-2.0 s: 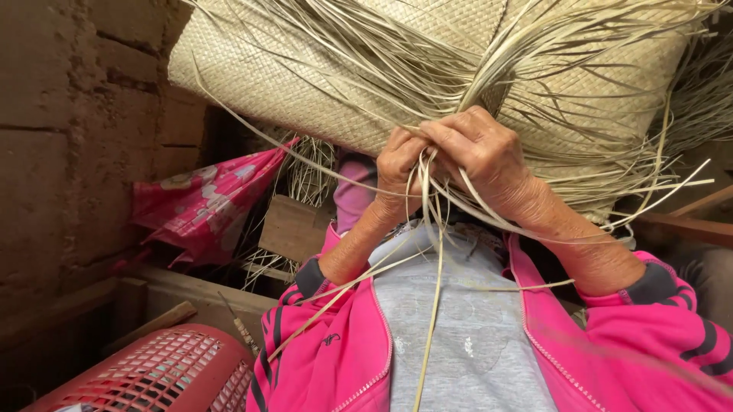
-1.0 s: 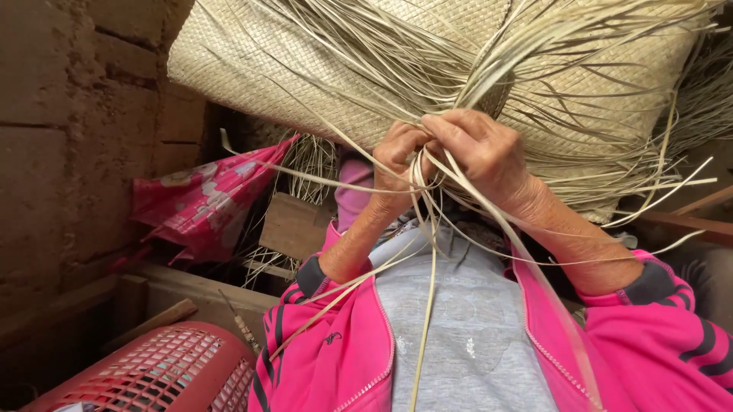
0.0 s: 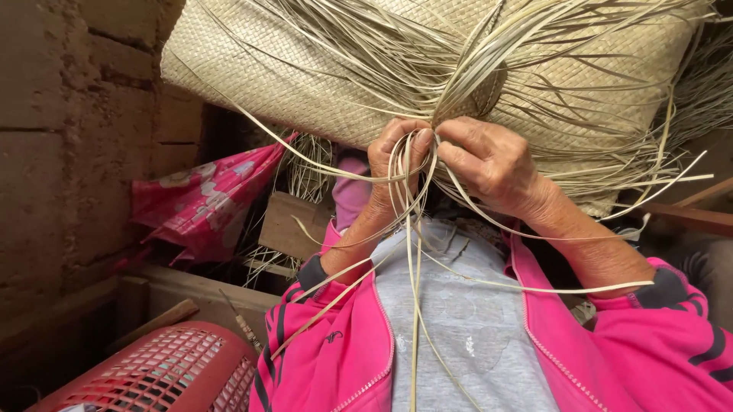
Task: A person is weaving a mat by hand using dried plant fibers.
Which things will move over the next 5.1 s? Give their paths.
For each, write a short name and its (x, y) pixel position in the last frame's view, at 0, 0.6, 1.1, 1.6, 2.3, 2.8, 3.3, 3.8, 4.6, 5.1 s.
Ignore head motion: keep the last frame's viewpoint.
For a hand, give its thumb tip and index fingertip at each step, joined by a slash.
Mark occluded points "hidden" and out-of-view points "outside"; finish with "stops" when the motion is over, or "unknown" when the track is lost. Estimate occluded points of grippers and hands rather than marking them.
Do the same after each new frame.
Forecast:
woven straw mat with loose fibers: (438, 80) (437, 84) (440, 84) (443, 86) (449, 77) (455, 78) (447, 78) (444, 82) (437, 81) (446, 83)
left hand: (431, 133)/(431, 131) (436, 151)/(434, 138) (428, 144)/(427, 139) (431, 137)/(427, 141) (425, 123)/(425, 129) (427, 117)/(425, 122) (428, 121)/(426, 125) (435, 123)/(435, 131) (433, 125)/(431, 126) (295, 70)/(296, 81)
right hand: (443, 154)/(436, 146) (419, 131)/(419, 124) (456, 143)/(448, 131) (422, 136)/(421, 122) (404, 202)/(415, 135) (437, 160)/(440, 145) (573, 175)/(569, 180) (449, 174)/(465, 155) (448, 170)/(467, 183) (446, 170)/(463, 181)

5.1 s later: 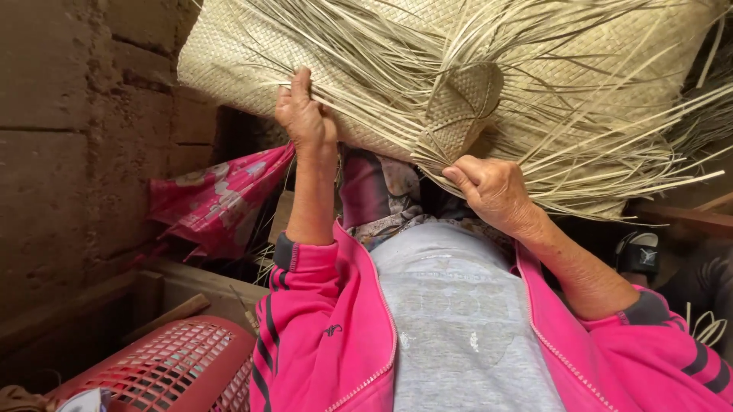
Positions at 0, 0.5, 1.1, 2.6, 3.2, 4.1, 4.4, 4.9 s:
woven straw mat with loose fibers: (447, 82) (448, 73) (445, 71) (442, 75) (436, 76) stops
left hand: (299, 72)/(301, 83) (400, 122)/(406, 133) (426, 118)/(419, 108) (424, 161)/(423, 179) (426, 143)/(424, 139) (435, 137)/(432, 138) (437, 141)/(434, 142) (432, 143)/(431, 138)
right hand: (447, 169)/(464, 180) (438, 163)/(447, 176) (430, 151)/(446, 157) (441, 142)/(446, 146) (444, 140)/(447, 141) (471, 138)/(476, 118) (443, 180)/(442, 140) (439, 144)/(430, 128)

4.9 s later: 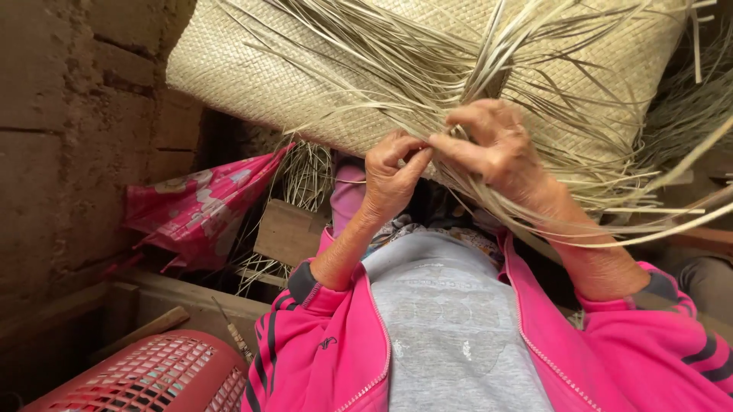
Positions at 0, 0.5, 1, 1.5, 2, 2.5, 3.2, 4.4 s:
right hand: (440, 150)/(431, 134) (444, 158)/(441, 156) (442, 161)/(441, 155) (428, 138)/(429, 133) (444, 159)/(440, 149) (431, 151)/(434, 140) (440, 167)/(438, 156) (450, 148)/(446, 143)

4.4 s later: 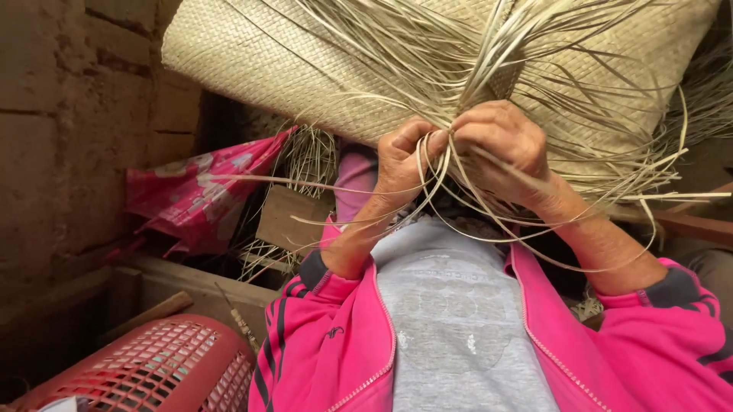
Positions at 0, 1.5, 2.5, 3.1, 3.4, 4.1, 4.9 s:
woven straw mat with loose fibers: (438, 76) (441, 75) (445, 76) (446, 76) (445, 78) (448, 79) (452, 77)
right hand: (457, 140)/(453, 134) (448, 156)/(444, 143) (450, 130)/(449, 121) (451, 143)/(448, 134) (471, 135)/(458, 136) (454, 124)/(457, 119) (443, 123)/(435, 121)

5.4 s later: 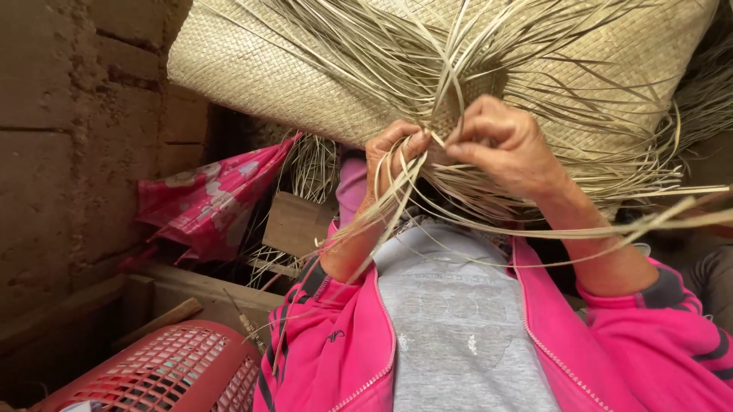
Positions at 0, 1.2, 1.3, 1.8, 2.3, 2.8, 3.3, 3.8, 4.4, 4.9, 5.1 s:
left hand: (426, 133)/(430, 140) (432, 117)/(430, 130) (434, 116)/(428, 133) (408, 107)/(408, 112) (354, 102)/(377, 121) (434, 120)/(432, 110) (446, 125)/(438, 114) (439, 117)/(433, 121) (440, 117)/(432, 129) (411, 157)/(406, 155) (422, 142)/(412, 140)
right hand: (449, 153)/(452, 150) (525, 157)/(533, 159) (491, 236)/(483, 229) (454, 168)/(471, 179) (453, 162)/(464, 187) (440, 151)/(454, 162) (451, 117)/(441, 112) (419, 134)/(423, 139) (444, 145)/(451, 156) stops

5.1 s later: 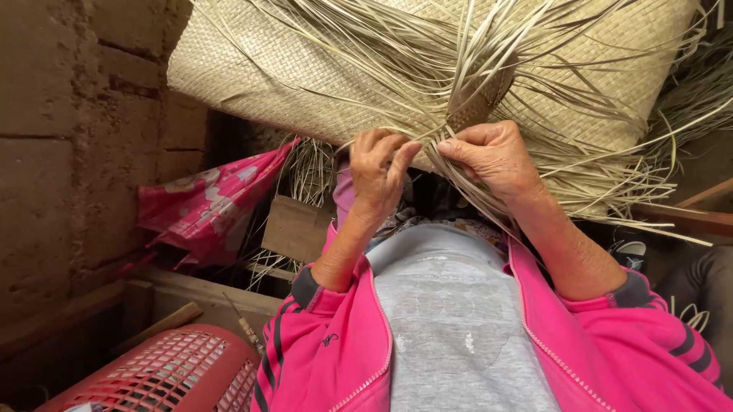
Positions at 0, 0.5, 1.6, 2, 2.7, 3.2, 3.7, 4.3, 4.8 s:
woven straw mat with loose fibers: (435, 82) (433, 85) (431, 84) (426, 83) (417, 83) (418, 84) (422, 82) stops
left hand: (418, 143)/(408, 141) (422, 148)/(421, 146) (425, 148)/(422, 144) (427, 147)/(423, 144) (425, 144)/(424, 140) (429, 148)/(426, 140) (422, 136)/(422, 143) (429, 144)/(428, 141) (432, 141)/(433, 137)
right hand: (439, 148)/(446, 153) (443, 143)/(448, 145) (437, 189)/(456, 168) (458, 138)/(445, 121) (418, 149)/(416, 147) (432, 159)/(429, 154) (433, 154)/(430, 149) (430, 145)/(430, 140) (434, 155)/(434, 149)

